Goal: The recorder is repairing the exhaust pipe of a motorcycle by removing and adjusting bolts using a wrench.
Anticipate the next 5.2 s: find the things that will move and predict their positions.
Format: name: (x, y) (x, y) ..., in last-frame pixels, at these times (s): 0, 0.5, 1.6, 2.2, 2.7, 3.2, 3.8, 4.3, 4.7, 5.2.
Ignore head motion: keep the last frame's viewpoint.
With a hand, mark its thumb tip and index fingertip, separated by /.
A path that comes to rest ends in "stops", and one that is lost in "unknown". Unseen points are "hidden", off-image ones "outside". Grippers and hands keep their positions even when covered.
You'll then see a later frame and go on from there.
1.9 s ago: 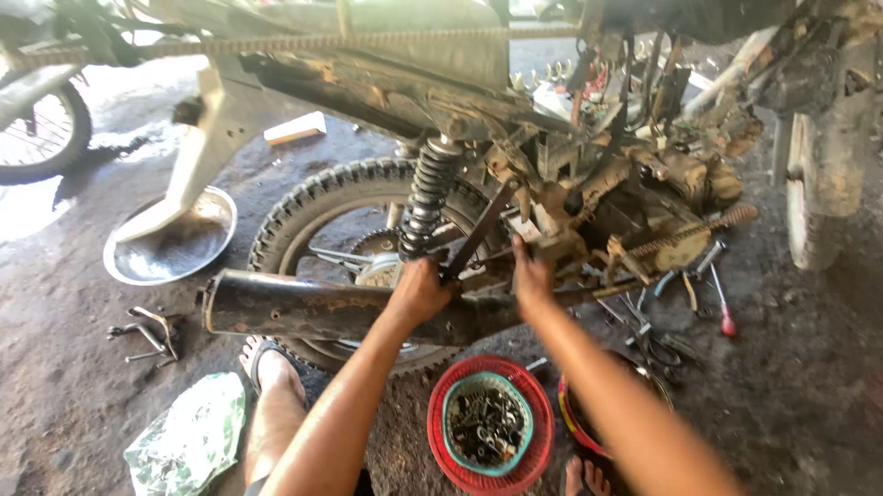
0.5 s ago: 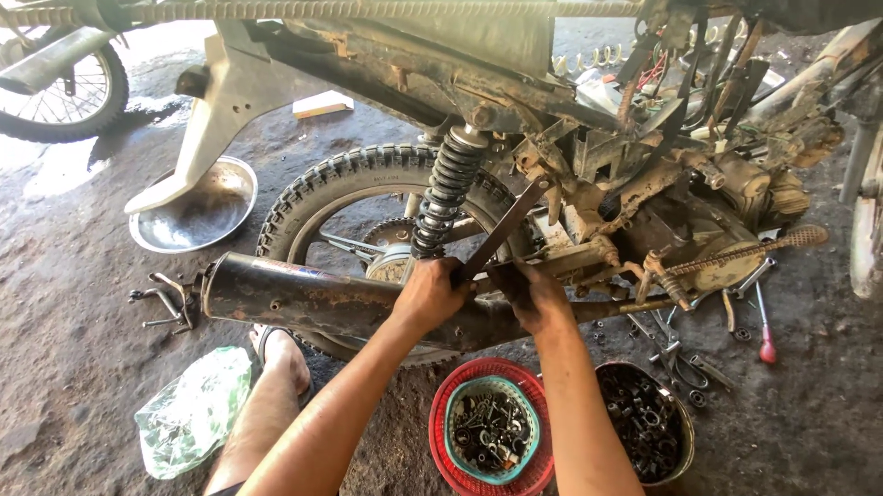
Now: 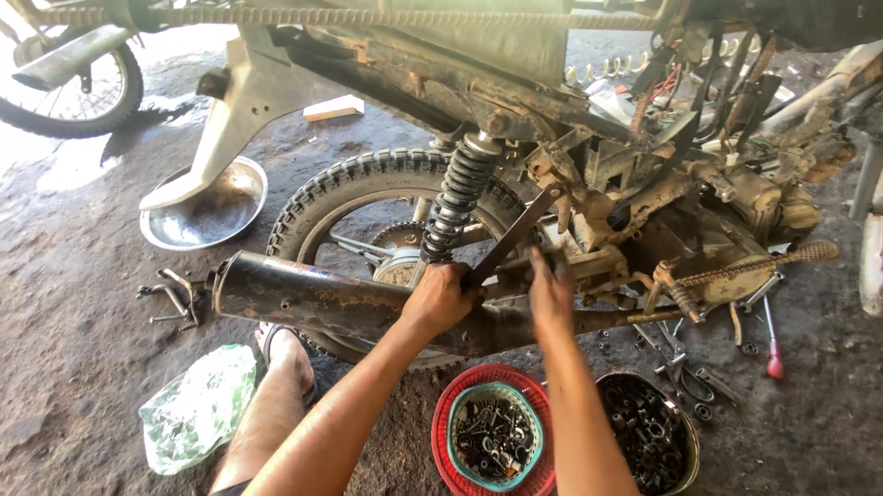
flat steel wrench: (505, 280) (496, 286) (509, 275) (510, 280) (511, 288) (524, 287) (518, 275) (510, 285) (510, 287) (517, 277)
right hand: (544, 254)/(534, 253) (527, 279)/(511, 276) (558, 246)/(550, 253) (552, 263)/(550, 263) (551, 281)/(541, 282) (549, 286)/(555, 286) (556, 271)/(544, 250) (551, 296)/(538, 291) (538, 295)/(524, 280) (559, 281)/(541, 260)

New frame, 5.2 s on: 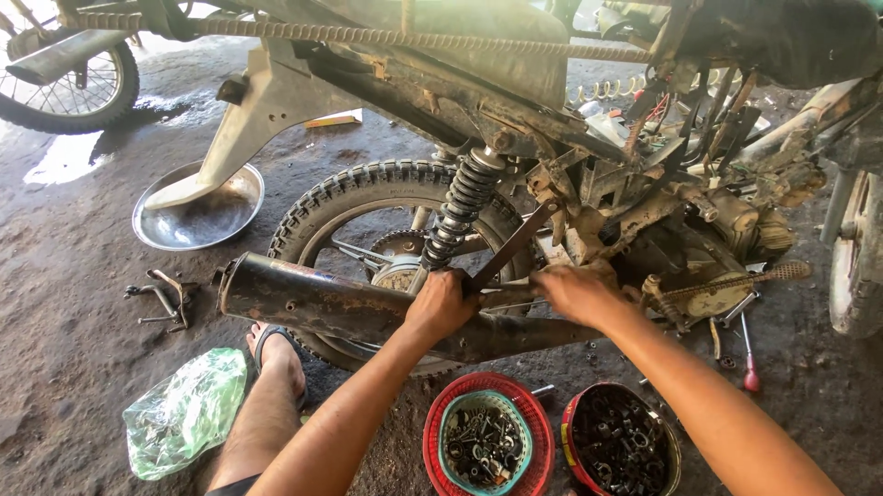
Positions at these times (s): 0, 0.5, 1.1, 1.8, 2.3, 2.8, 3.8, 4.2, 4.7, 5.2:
flat steel wrench: (510, 287) (511, 283) (506, 292) (506, 293) (514, 293) (512, 276) (507, 285) (508, 290) (498, 296) (497, 298)
right hand: (551, 292)/(534, 271) (557, 282)/(544, 269) (541, 285)/(545, 294) (539, 305)/(535, 293) (546, 303)/(551, 301) (556, 275)/(535, 262) (557, 286)/(536, 273) (536, 306)/(540, 298) (523, 312)/(525, 302) (540, 313)/(514, 298)

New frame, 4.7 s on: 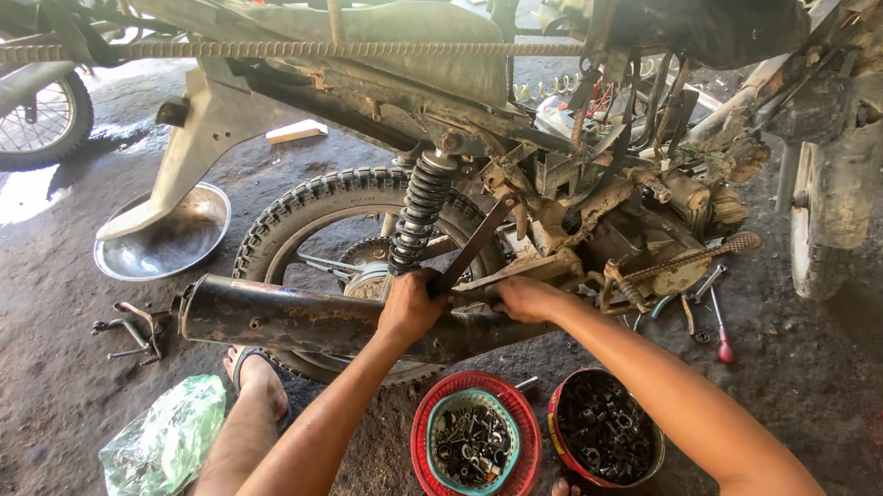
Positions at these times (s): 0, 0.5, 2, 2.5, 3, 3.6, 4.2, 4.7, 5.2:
red basket with nested teal basket of bolts: (475, 437) (475, 437) (475, 437) (475, 437) (475, 437) (475, 437) (475, 437) (457, 430) (669, 435)
flat steel wrench: (473, 293) (473, 296) (477, 292) (478, 292) (481, 282) (483, 266) (493, 266) stops
left hand: (450, 296)/(445, 284) (450, 296)/(444, 280) (448, 297)/(441, 285) (450, 293)/(445, 284) (452, 295)/(444, 285) (447, 292)/(441, 283) (458, 273)/(443, 279) (448, 273)/(435, 268) (412, 269)/(397, 267)
right hand: (499, 307)/(501, 297) (515, 306)/(490, 294) (516, 301)/(515, 297) (505, 302)/(506, 293) (518, 268)/(511, 260) (511, 263)/(510, 251) (524, 366)/(539, 356) (509, 449)/(504, 447) outside

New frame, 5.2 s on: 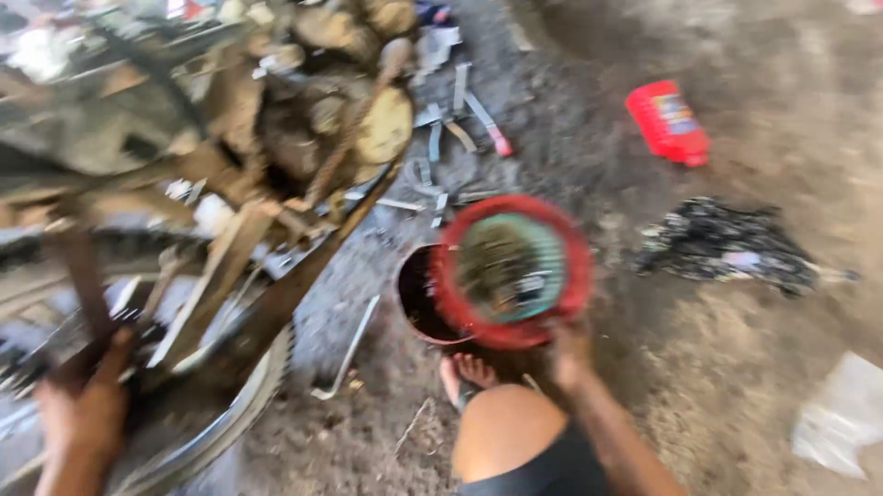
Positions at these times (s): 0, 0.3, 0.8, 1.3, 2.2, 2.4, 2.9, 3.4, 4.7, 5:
red basket with nested teal basket of bolts: (509, 271) (591, 254) (615, 266) stops
steel socket: hidden hidden hidden hidden (184, 379) (162, 394) (169, 387) (175, 381) hidden hidden
left hand: (124, 339)/(116, 343) (100, 346)/(101, 348) (138, 276)/(128, 272) (83, 348)/(72, 330) (182, 310)/(178, 306) (194, 305)/(175, 297) (188, 300)/(181, 290) (170, 301)/(174, 295) (188, 296)/(172, 291) (199, 299)/(190, 298)
right hand: (548, 321)/(553, 309) (578, 288)/(559, 286) (482, 341)/(488, 338) (511, 386)/(518, 364) (202, 392)/(194, 366) (173, 409)/(162, 379) (171, 396)/(158, 381) (157, 388)/(181, 376) (181, 359)/(198, 357) (180, 372)/(191, 351)

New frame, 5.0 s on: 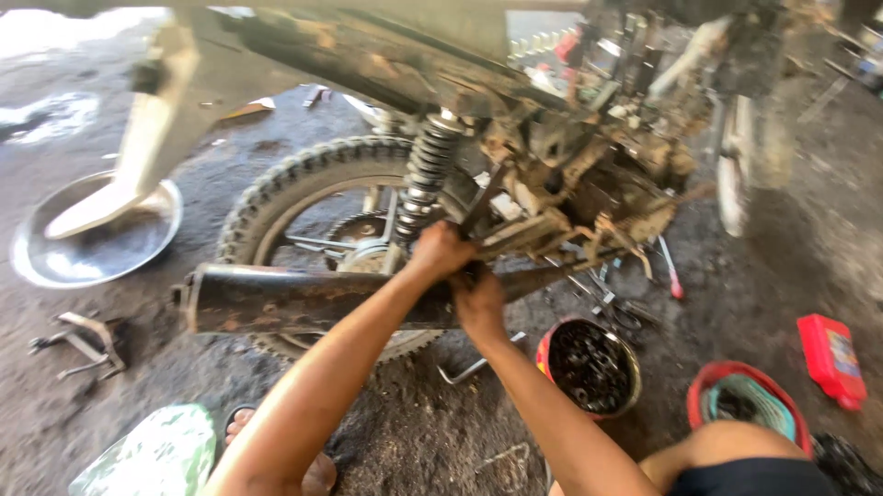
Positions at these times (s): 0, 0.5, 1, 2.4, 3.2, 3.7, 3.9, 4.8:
L-shaped socket wrench: (476, 365) (476, 365) (476, 365) (463, 352) (453, 343) (448, 347) (461, 352) (542, 317)
steel socket: hidden (485, 261) (455, 245) (447, 257) (447, 249) (446, 255) (449, 250) (484, 297)
left hand: (473, 244)/(454, 241) (480, 240)/(431, 215) (458, 234)/(444, 223) (444, 229)/(441, 214) (439, 229)/(448, 230) (438, 230)/(447, 229) (435, 230)/(445, 230) (441, 218)/(432, 214)
right hand: (455, 274)/(459, 268) (489, 262)/(485, 258) (462, 248)/(452, 248) (463, 296)/(465, 292) (469, 248)/(466, 259) (464, 254)/(454, 269) (471, 246)/(451, 255) (520, 309)/(519, 318)

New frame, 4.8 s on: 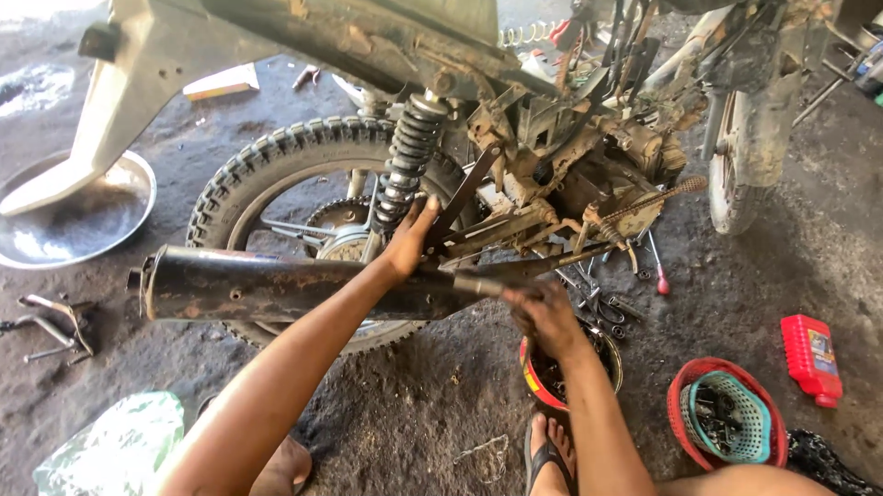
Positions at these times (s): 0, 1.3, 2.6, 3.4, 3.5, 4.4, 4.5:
L-shaped socket wrench: (531, 306) hidden (456, 298) (444, 300) stops
steel socket: (473, 284) hidden (439, 266) stops
left hand: (430, 201)/(423, 196) (469, 223)/(455, 232) (454, 235)/(448, 236) (458, 229)/(444, 238) (460, 225)/(445, 239) (453, 232)/(440, 237) (453, 231)/(442, 235)
right hand: (510, 297)/(509, 307) (422, 442)/(436, 449) (480, 285)/(450, 262) (475, 281)/(453, 275) (470, 287)/(439, 269) (442, 295)/(448, 278) (443, 295)/(446, 272)

